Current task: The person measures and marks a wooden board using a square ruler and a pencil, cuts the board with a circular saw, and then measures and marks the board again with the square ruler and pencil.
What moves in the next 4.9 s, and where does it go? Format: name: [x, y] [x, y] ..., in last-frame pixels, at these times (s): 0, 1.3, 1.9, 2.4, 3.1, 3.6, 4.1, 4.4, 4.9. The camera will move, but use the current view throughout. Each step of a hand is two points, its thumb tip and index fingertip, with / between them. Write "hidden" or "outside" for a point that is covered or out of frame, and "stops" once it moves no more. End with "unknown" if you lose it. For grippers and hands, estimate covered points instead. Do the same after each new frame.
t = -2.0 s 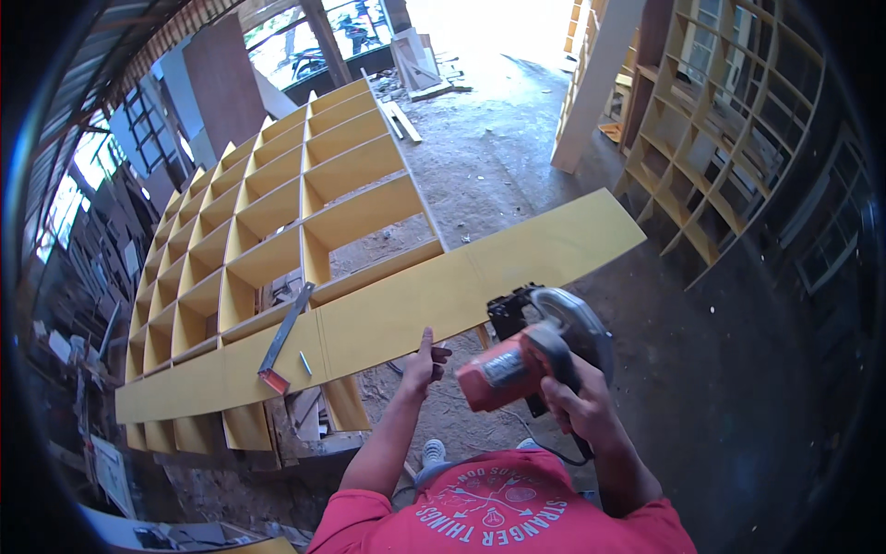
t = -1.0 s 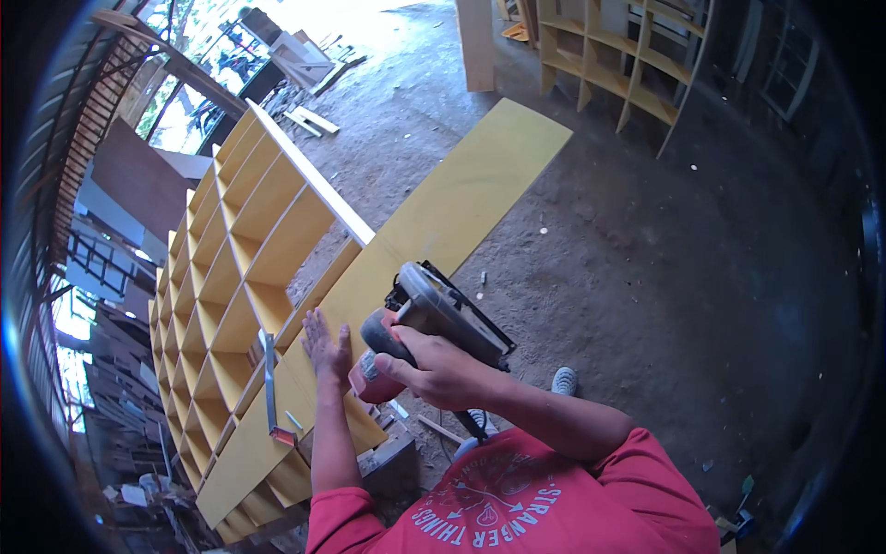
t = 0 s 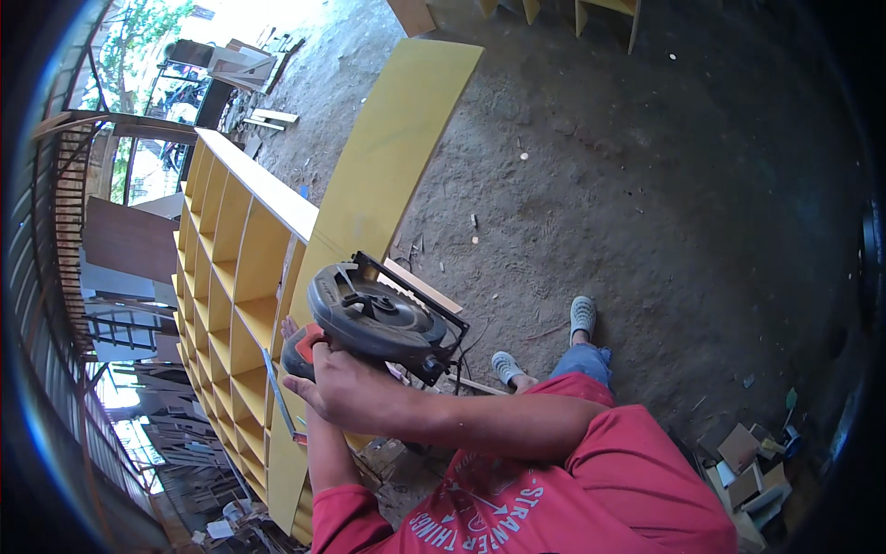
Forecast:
red and grey circular saw: [374, 319] [374, 313] [374, 311] [372, 307] [368, 303] [362, 299] [354, 295] [352, 292] [349, 288]
long plywood board with one yellow face: [305, 302] [296, 303] [298, 306] [297, 304] [294, 303] [286, 408] [284, 430] [286, 440] [282, 438]
left hand: [326, 344]/[297, 328] [287, 343]/[289, 320] [273, 359]/[309, 319] [263, 358]/[310, 315] [262, 356]/[307, 310] [257, 354]/[305, 306] [257, 350]/[301, 303] [290, 337]/[297, 303] [259, 346]/[304, 301]
right hand: [289, 379]/[324, 353] [287, 367]/[321, 340] [287, 367]/[321, 351] [283, 361]/[320, 344] [280, 361]/[316, 335] [275, 354]/[309, 336] [269, 351]/[305, 328] [270, 347]/[305, 326] [269, 341]/[302, 325]

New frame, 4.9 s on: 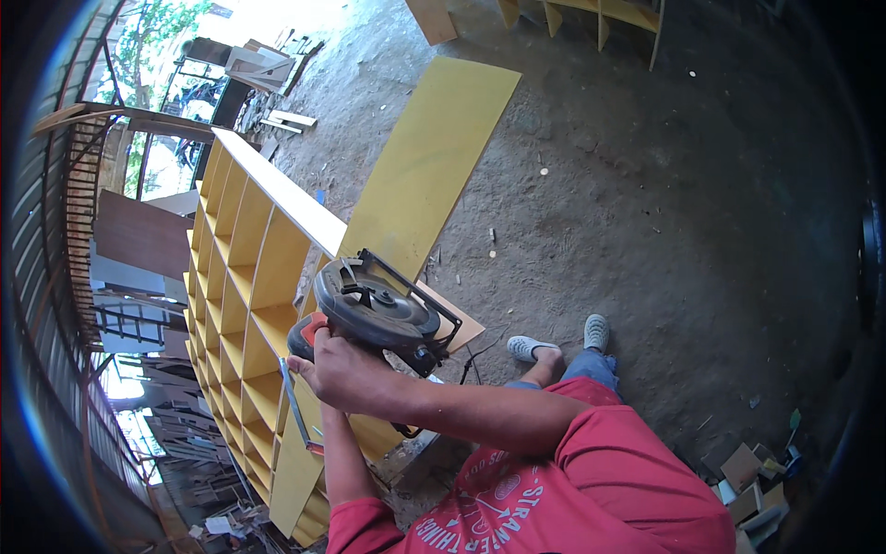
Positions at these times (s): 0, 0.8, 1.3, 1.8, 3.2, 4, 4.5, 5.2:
red and grey circular saw: [377, 309] [368, 305] [362, 299] [357, 295] [341, 281] [332, 271] [321, 265] [316, 265]
long plywood board with one yellow face: [298, 450] [306, 413] [308, 409] [308, 407] [308, 403] [309, 401] [311, 403] [317, 401]
left hand: [278, 359]/[325, 316] [277, 357]/[323, 313] [274, 351]/[314, 309] [290, 344]/[312, 312] [323, 334]/[296, 320] [338, 350]/[310, 333] [344, 359]/[321, 343] [346, 351]/[315, 340]
right hand: [294, 359]/[326, 342] [289, 353]/[322, 336] [283, 348]/[314, 333] [277, 342]/[308, 329] [265, 323]/[295, 316] [257, 311]/[290, 302] [250, 300]/[279, 299] [264, 319]/[279, 295]

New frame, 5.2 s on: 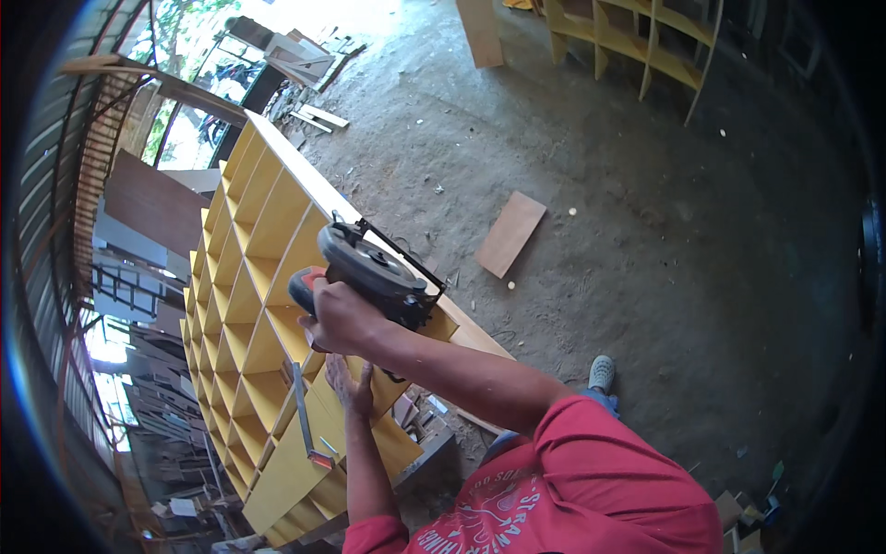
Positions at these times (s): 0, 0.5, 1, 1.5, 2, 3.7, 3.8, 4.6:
red and grey circular saw: [368, 274] [512, 275] [586, 316] [573, 434] [502, 489] [521, 400] [514, 371] [480, 440]
long plywood board with one yellow face: [327, 409] [351, 402] [354, 394] [333, 392] [316, 398] stops
left hand: [372, 364]/[337, 347] [380, 354]/[347, 338] [382, 374]/[366, 366] [402, 422]/[381, 408] [478, 507]/[476, 502] [533, 501]/[531, 503] [531, 497]/[530, 499] [480, 513]/[483, 510]
right hand: [302, 323]/[321, 299] [487, 362]/[495, 319] [591, 388]/[602, 368] [571, 537]/[585, 495] outside/[481, 535] [536, 423]/[531, 417] [537, 422]/[534, 415] [413, 484]/[408, 480]

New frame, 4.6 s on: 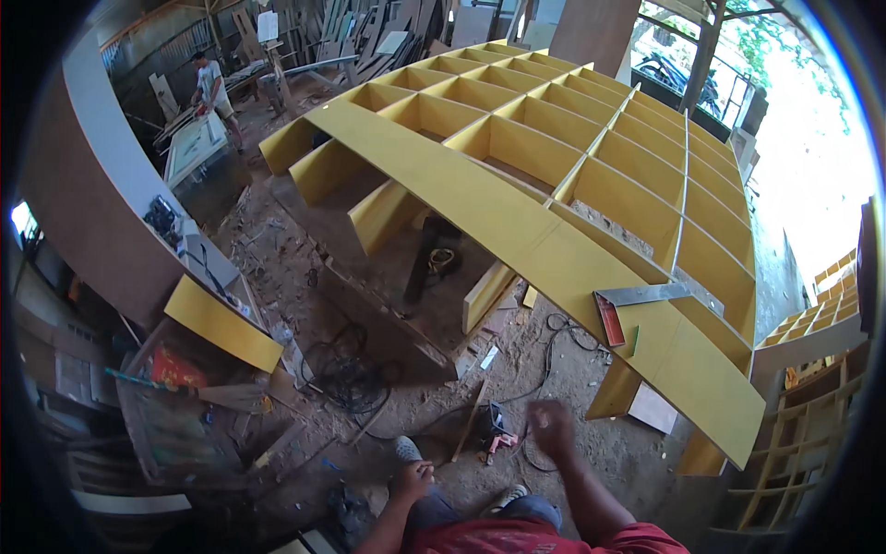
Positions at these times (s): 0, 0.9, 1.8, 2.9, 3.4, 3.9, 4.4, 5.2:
long plywood board with one yellow face: [533, 242] [533, 242] [533, 242] [447, 238] [446, 253] [442, 247] [415, 201] [415, 201]
metal try square with orange handle: [630, 295] [639, 306] [586, 258] [597, 213] [577, 202] [516, 174] [371, 175] [314, 174]
left hand: [433, 468]/[429, 465] [410, 304]/[413, 299] [438, 277]/[446, 272] [352, 164]/[361, 157] [376, 163]/[379, 157] [421, 172]/[427, 163] [359, 192]/[365, 206] [313, 195]/[319, 199]
right hand: [536, 416]/[537, 408] [617, 341]/[634, 335] [548, 297]/[567, 298] [577, 270]/[580, 275] [572, 246]/[582, 243] [491, 201]/[504, 210] [358, 212]/[375, 200] [314, 202]/[321, 187]

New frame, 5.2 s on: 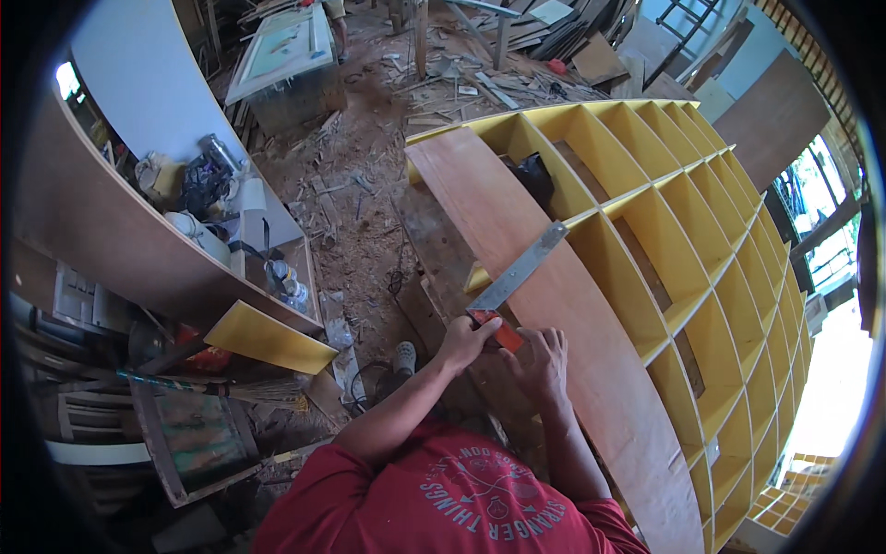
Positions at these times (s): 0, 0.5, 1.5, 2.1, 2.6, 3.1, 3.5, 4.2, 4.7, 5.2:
metal try square with orange handle: [507, 281] [526, 280] [546, 258] [525, 277] [526, 276] [546, 260] [525, 280] [506, 250] [443, 171] [435, 155]
short green pencil: hidden hidden [502, 271] [544, 277] [548, 266] [505, 276] [569, 233] [537, 265] [465, 205] [440, 183]
left hand: [497, 319]/[501, 325] [513, 315]/[513, 328] [510, 309]/[512, 321] [508, 314]/[510, 326] [510, 311]/[512, 324] [509, 311]/[509, 327] [510, 310]/[508, 329] [490, 282]/[493, 291] [432, 193]/[438, 205] [423, 176]/[429, 185]
right hand: [505, 353]/[522, 332] [516, 349]/[531, 328] [499, 257]/[494, 260] [536, 277]/[537, 265] [535, 267]/[531, 261] [501, 273]/[506, 280] [563, 233]/[566, 237] [520, 260]/[522, 250] [449, 226]/[455, 205] [427, 207]/[429, 181]

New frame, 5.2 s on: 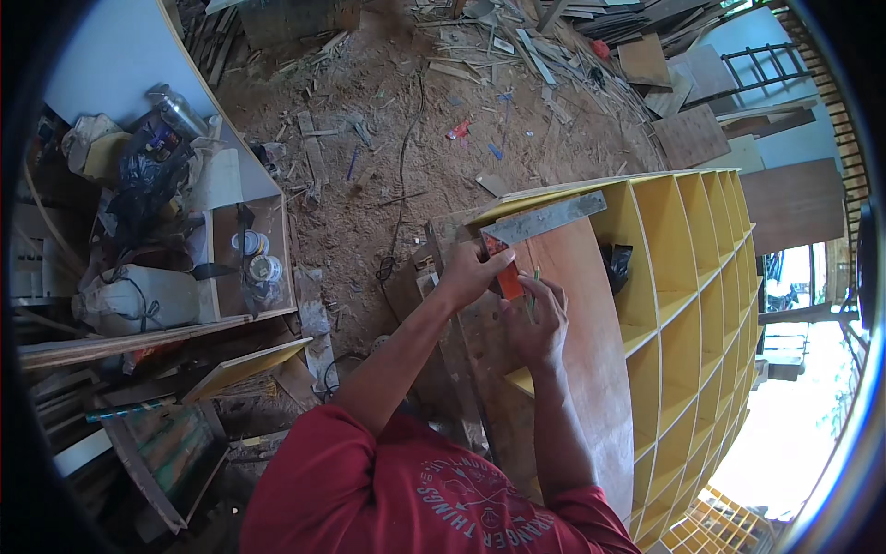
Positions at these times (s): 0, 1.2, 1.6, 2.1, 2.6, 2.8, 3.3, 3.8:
metal try square with orange handle: [532, 223] [528, 226] [551, 216] [618, 332] [592, 469] [593, 470] [599, 485] [601, 486]
short green pencil: [536, 284] [597, 192] [482, 234] [657, 436] outside outside outside [621, 485]
left hand: [511, 255]/[509, 260] [509, 257]/[503, 269] [499, 259]/[499, 263] [582, 372]/[585, 353] [542, 490]/[569, 490] [542, 488]/[566, 492] [551, 497]/[571, 501] [552, 499]/[572, 501]
right hand: [508, 307]/[524, 279] [584, 182]/[585, 195] [477, 236]/[481, 230] [660, 432]/[653, 420] outside outside outside/[565, 548] [623, 484]/[624, 479]

